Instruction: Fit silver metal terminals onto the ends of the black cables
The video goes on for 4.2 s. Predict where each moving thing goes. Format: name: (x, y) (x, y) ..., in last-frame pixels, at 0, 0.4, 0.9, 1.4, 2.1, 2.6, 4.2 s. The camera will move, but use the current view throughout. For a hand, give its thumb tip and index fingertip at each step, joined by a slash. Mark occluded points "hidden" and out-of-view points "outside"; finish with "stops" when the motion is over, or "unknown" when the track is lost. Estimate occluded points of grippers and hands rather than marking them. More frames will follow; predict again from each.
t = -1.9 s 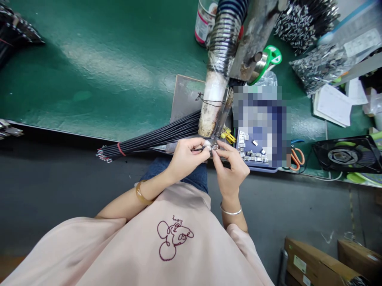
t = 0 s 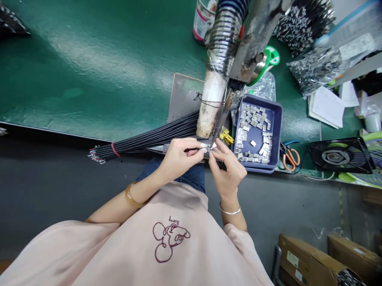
black cable: (191, 149) (195, 154) (193, 157) (194, 155) (196, 146) (196, 156) (197, 165)
silver metal terminal: (209, 150) (215, 152) (210, 157) (214, 156) (210, 150) (211, 154) (214, 166)
left hand: (205, 151)/(210, 154) (206, 156)/(211, 158) (204, 161)/(203, 169) (210, 160)/(208, 162) (209, 152)/(208, 151) (209, 157)/(206, 161) (205, 167)/(200, 176)
right hand: (212, 156)/(210, 155) (216, 159)/(213, 158) (212, 162)/(214, 159) (238, 162)/(241, 155) (214, 158)/(213, 160) (215, 159)/(214, 160) (283, 189)/(280, 185)

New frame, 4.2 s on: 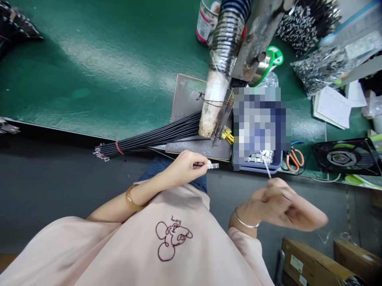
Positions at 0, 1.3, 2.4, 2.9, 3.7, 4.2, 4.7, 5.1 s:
thin solder wire: (266, 167) (221, 145) (223, 145) hidden hidden (223, 140) (223, 142) (218, 147)
left hand: (207, 166)/(201, 175) (210, 158)/(206, 161) (210, 155)/(208, 159) (210, 150)/(206, 156) (209, 150)/(211, 153) (210, 153)/(210, 159) (209, 153)/(208, 159) (209, 161)/(207, 164)
right hand: (285, 188)/(282, 184) (217, 158)/(215, 158) (217, 161)/(218, 162) (215, 158)/(214, 159) (215, 154)/(214, 155) (216, 158)/(214, 157) (214, 158)/(213, 159) (218, 159)/(218, 160)

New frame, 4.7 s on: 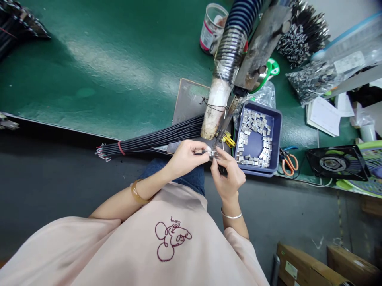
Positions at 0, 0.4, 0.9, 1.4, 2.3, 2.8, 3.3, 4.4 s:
black cable: (199, 153) (197, 157) (196, 159) (197, 155) (199, 151) (198, 170) hidden hidden
silver metal terminal: (213, 154) (214, 161) (212, 159) (215, 156) (212, 152) (212, 173) hidden hidden
silver metal terminal: hidden hidden hidden hidden hidden hidden (245, 144) (214, 155)
thin solder wire: (223, 145) (218, 149) (224, 150) (229, 150) (226, 136) (263, 171) hidden hidden
left hand: (209, 155)/(209, 160) (210, 162)/(208, 165) (206, 164)/(208, 169) (211, 158)/(206, 164) (210, 152)/(207, 157) (207, 172)/(209, 174) (198, 136)/(200, 138) (210, 159)/(209, 163)
right hand: (214, 160)/(214, 161) (218, 160)/(219, 161) (212, 163)/(211, 162) (234, 165)/(237, 159) (215, 162)/(213, 164) (268, 178)/(274, 177) (246, 144)/(247, 146) (216, 161)/(215, 160)

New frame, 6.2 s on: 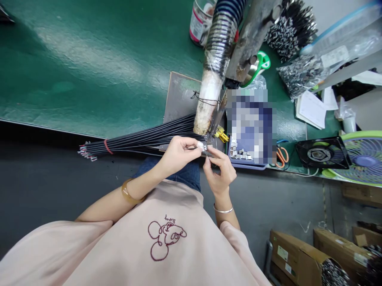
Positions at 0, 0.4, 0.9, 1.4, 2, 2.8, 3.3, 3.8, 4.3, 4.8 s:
black cable: (190, 147) (193, 145) (194, 146) (193, 149) (190, 156) (190, 157) (190, 148) (189, 147) (190, 156) (190, 150)
silver metal terminal: (205, 148) (207, 148) (209, 146) (208, 150) (211, 155) (210, 156) (208, 146) (208, 146) (211, 153) (207, 150)
thin solder wire: hidden hidden hidden hidden (221, 143) (219, 143) (221, 143) (224, 144) (227, 144) (237, 149)
left hand: (203, 150)/(203, 155) (205, 147)/(205, 150) (204, 149)/(205, 153) (204, 153)/(204, 157) (203, 158)/(198, 166) (201, 159)/(202, 164) (202, 149)/(204, 152) (201, 149)/(203, 152) (203, 157)/(197, 165) (202, 152)/(202, 155)
right hand: (207, 159)/(207, 159) (209, 154)/(207, 154) (209, 152)/(208, 151) (210, 158)/(209, 156) (217, 157)/(218, 155) (225, 156)/(228, 154) (210, 153)/(210, 154) (209, 156)/(208, 158) (239, 160)/(243, 156) (211, 154)/(209, 155)

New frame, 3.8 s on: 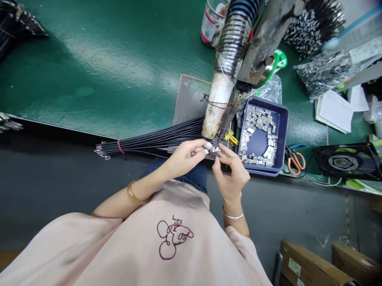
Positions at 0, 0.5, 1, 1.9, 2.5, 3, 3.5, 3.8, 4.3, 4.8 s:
black cable: (197, 150) (197, 159) (197, 152) (197, 170) hidden hidden hidden hidden hidden hidden
black cable: hidden hidden hidden hidden (202, 140) (200, 159) (200, 156) (199, 157) (199, 151) (197, 149)
silver metal terminal: (216, 149) (219, 157) (215, 153) (212, 180) hidden hidden hidden hidden hidden hidden
silver metal terminal: hidden hidden hidden hidden (250, 133) (243, 159) (214, 155) (213, 153) (214, 155) (215, 152)
thin solder wire: (233, 148) (236, 148) (246, 154) (269, 167) hidden hidden hidden hidden hidden hidden
left hand: (209, 152)/(211, 155) (210, 160)/(204, 168) (209, 155)/(210, 159) (208, 173)/(211, 173) (202, 146)/(204, 148) (208, 158)/(209, 161) (209, 157)/(209, 160) (209, 158)/(209, 161) (212, 157)/(209, 160) (212, 154)/(211, 159)
right hand: (217, 159)/(216, 161) (249, 166)/(254, 162) (219, 158)/(217, 159) (277, 177)/(285, 174) (251, 132)/(253, 135) (246, 158)/(248, 163) (216, 157)/(214, 158) (215, 159)/(213, 159) (224, 167)/(220, 164) (217, 162)/(217, 164)

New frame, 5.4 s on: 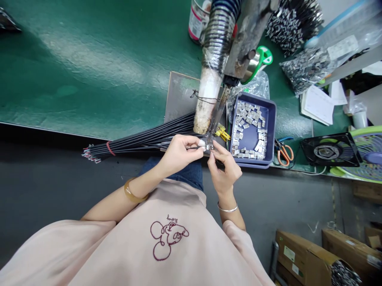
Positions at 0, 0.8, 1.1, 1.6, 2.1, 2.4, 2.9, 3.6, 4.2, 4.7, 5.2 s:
left hand: (204, 150)/(203, 154) (205, 149)/(202, 151) (204, 148)/(203, 150) (204, 147)/(201, 151) (205, 149)/(201, 153) (206, 154)/(203, 159) (201, 156)/(196, 165) (203, 155)/(197, 164) (207, 149)/(205, 151) stops
right hand: (211, 156)/(210, 157) (211, 153)/(209, 156) (210, 151)/(209, 152) (210, 151)/(209, 152) (209, 154)/(209, 157) (209, 158)/(209, 159) (212, 156)/(212, 152) (220, 152)/(219, 155) (211, 151)/(210, 152) (211, 154)/(210, 156) (211, 154)/(210, 156)

